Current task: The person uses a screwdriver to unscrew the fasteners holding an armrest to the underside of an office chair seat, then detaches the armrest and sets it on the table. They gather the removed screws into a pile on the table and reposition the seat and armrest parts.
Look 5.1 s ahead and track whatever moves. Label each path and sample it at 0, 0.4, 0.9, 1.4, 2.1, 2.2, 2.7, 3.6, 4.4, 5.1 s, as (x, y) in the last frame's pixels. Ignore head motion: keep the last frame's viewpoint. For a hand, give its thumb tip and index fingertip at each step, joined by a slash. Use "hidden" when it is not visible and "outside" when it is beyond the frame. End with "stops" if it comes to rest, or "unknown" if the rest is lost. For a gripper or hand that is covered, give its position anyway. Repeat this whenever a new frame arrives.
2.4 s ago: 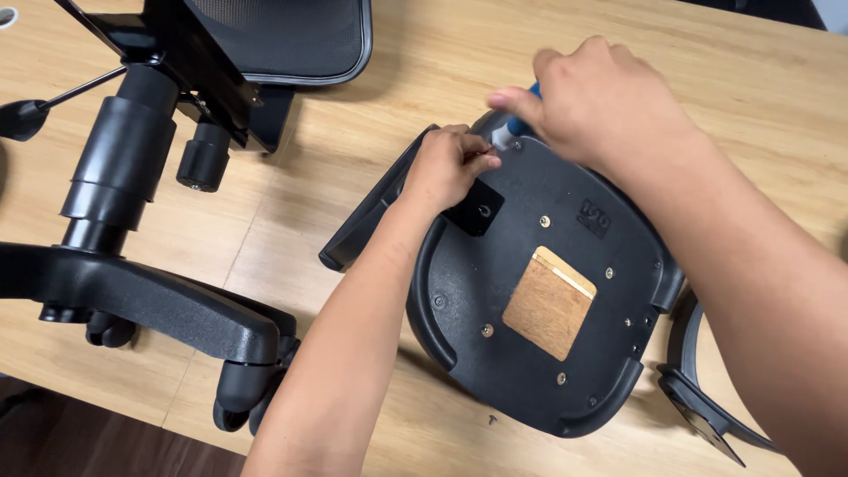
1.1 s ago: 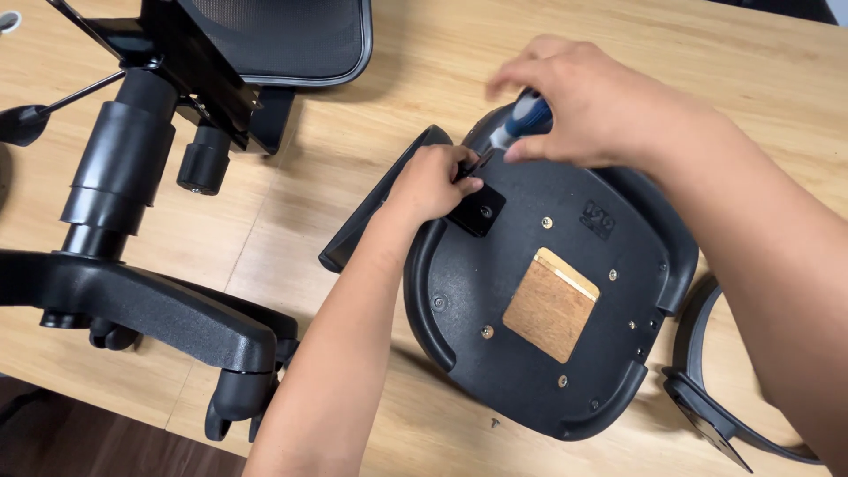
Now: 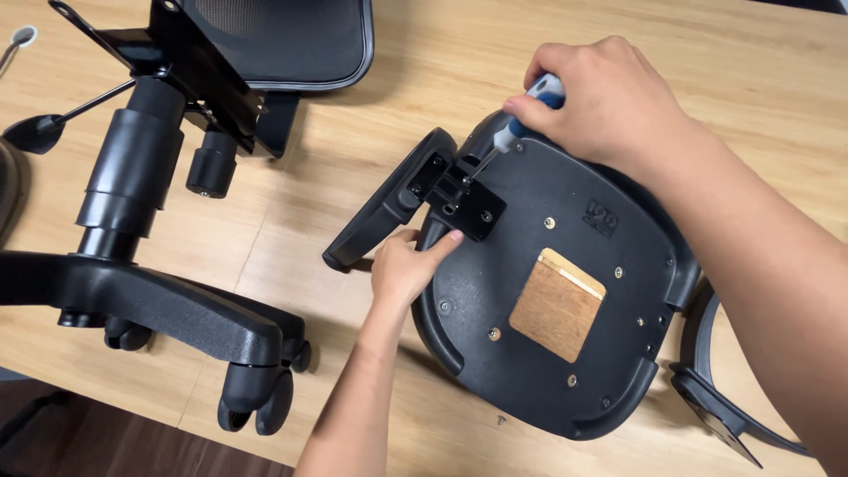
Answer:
blue-handled screwdriver: (509, 134) (537, 126) (530, 129) (532, 139) (597, 168) (535, 168) (630, 221) (595, 197) (605, 223) (533, 166)
black chair seat: (554, 278) (564, 271) (565, 274) (570, 278) (569, 276) (579, 275) stops
black loop armrest: (398, 199) (407, 195) (410, 195) (412, 193) (412, 193) (417, 194) (431, 198) (421, 193) stops
left hand: (454, 233)/(421, 239) (464, 239)/(447, 231) (465, 242)/(447, 240) (472, 244)/(449, 243) (467, 234)/(435, 236) (474, 251)/(468, 237) (485, 257)/(477, 242) (478, 257)/(470, 243) stops
right hand: (515, 114)/(537, 92) (537, 118)/(563, 65) (547, 123)/(576, 84) (540, 129)/(539, 88) (560, 134)/(557, 112) (507, 177)/(515, 169) (505, 176)/(525, 172) (500, 180)/(517, 181) (493, 179)/(517, 181) (514, 167)/(516, 158)

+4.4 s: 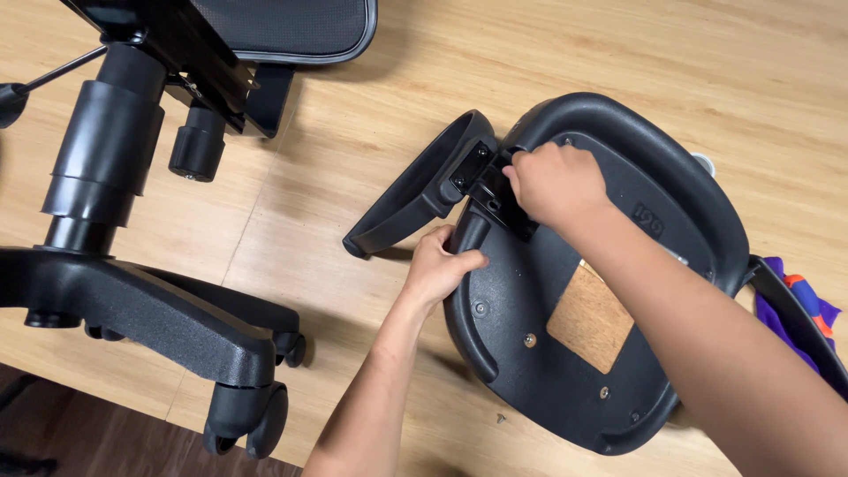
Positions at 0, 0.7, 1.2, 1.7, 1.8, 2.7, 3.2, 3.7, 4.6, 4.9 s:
blue-handled screwdriver: (623, 225) (549, 161) outside (668, 469) (652, 443) (565, 410) outside outside (546, 288) (567, 254)
black chair seat: (594, 276) (595, 275) (575, 291) (572, 250) (568, 235) (571, 214) (571, 214) (571, 214) (577, 133) (586, 132)
black loop armrest: (424, 186) (428, 185) (420, 181) (422, 174) (421, 172) (417, 174) (417, 174) (417, 174) (423, 170) (458, 182)
bunch of small screws: hidden hidden hidden (538, 391) (538, 391) (525, 395) (530, 396) (528, 391) (521, 385) (521, 385)
left hand: (483, 257)/(475, 240) (481, 259)/(475, 243) (453, 270)/(455, 267) (444, 228)/(437, 223) (449, 240)/(436, 234) (493, 374)/(497, 370) (494, 420)/(492, 372) (502, 411)/(496, 358) (448, 222)/(427, 204) (471, 246)/(451, 227)
right hand: (504, 172)/(529, 175) (528, 162)/(531, 151) (633, 408)/(638, 430) (668, 378)/(659, 390) (655, 353)/(645, 365) (541, 401)/(545, 402) (577, 408)/(579, 406) (539, 421)/(551, 430) (584, 215)/(549, 226) (594, 176)/(573, 191)

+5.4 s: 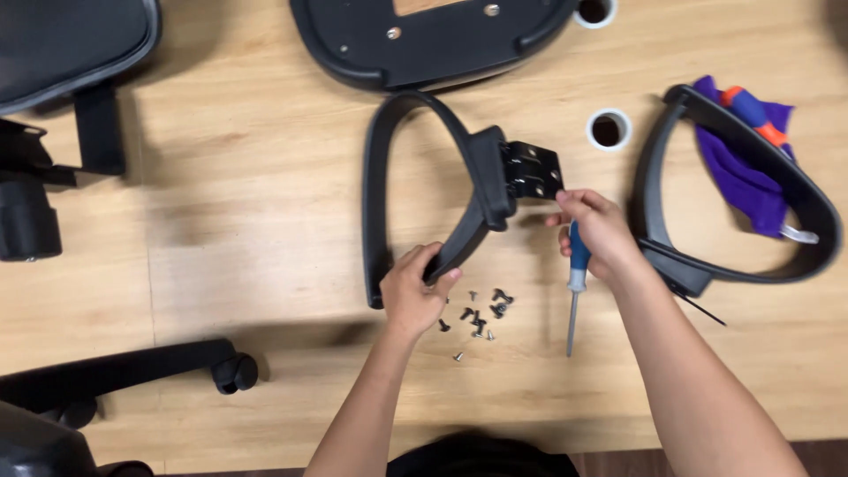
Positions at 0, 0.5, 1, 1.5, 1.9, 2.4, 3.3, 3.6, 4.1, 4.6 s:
blue-handled screwdriver: (578, 278) (640, 354) (602, 331) (592, 314) (563, 313) (618, 298) (583, 375) (555, 386) (533, 377) (531, 305)
black loop armrest: (432, 188) (537, 182) (486, 192) (487, 187) (557, 162) (595, 149) stops
bunch of small screws: (480, 315) (480, 315) (480, 315) (480, 315) (480, 315) (480, 315) (480, 315) (478, 330) (475, 334) (462, 335)
left hand: (459, 270)/(440, 247) (569, 257)/(547, 228) (538, 251)/(517, 223) (453, 239)/(417, 226) (531, 257)/(513, 216) (537, 312)/(566, 302) (408, 352)/(419, 316) (445, 399)/(440, 332) (458, 374)/(453, 316) (428, 259)/(416, 223)
right hand: (560, 195)/(559, 201) (629, 321)/(631, 287) (579, 291)/(597, 253) (581, 275)/(586, 236) (581, 267)/(582, 233) (630, 246)/(624, 216) (552, 324)/(542, 313) (514, 346)/(515, 330) (492, 341)/(492, 313) (497, 244)/(517, 214)

